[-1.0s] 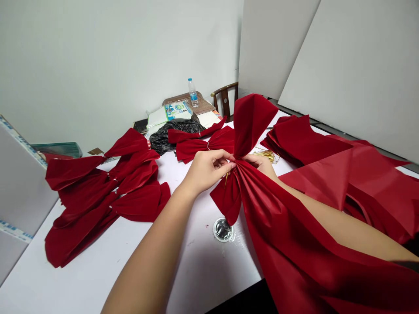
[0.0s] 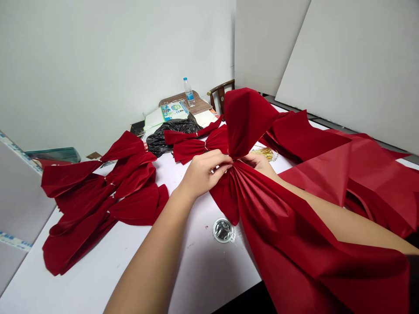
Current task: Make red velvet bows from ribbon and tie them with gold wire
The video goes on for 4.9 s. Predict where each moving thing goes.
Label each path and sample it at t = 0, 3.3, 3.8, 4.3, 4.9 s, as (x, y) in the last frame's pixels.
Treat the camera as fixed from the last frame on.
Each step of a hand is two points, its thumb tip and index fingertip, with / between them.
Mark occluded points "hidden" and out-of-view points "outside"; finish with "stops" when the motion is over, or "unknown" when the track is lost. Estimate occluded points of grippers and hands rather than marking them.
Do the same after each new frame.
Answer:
right hand: (233, 162)/(231, 160) (240, 150)/(240, 151) (235, 160)/(241, 154) stops

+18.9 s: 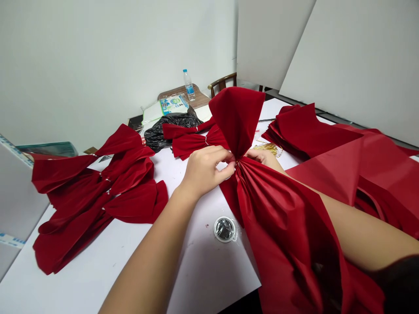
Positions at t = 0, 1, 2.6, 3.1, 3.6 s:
red velvet bow with long tails: (265, 196) (268, 194) (269, 195) (267, 195) (250, 191)
left hand: (231, 161)/(233, 164) (235, 160)/(237, 160) (241, 170)/(234, 165) (235, 150)/(229, 156) unknown
right hand: (234, 169)/(243, 166) (239, 166)/(240, 162) (233, 172)/(233, 161) (239, 159)/(244, 153) (242, 160)/(248, 157)

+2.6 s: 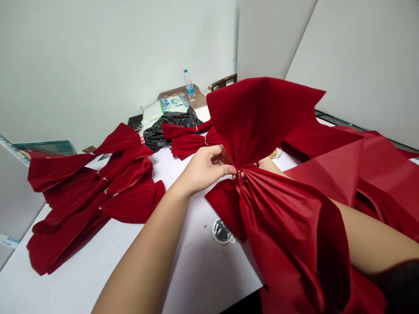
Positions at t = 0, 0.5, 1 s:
red velvet bow with long tails: (268, 196) (266, 197) (249, 193)
left hand: (240, 171)/(233, 165) (234, 151)/(228, 156) unknown
right hand: (232, 173)/(232, 162) (238, 160)/(243, 154) (241, 161)/(247, 158)

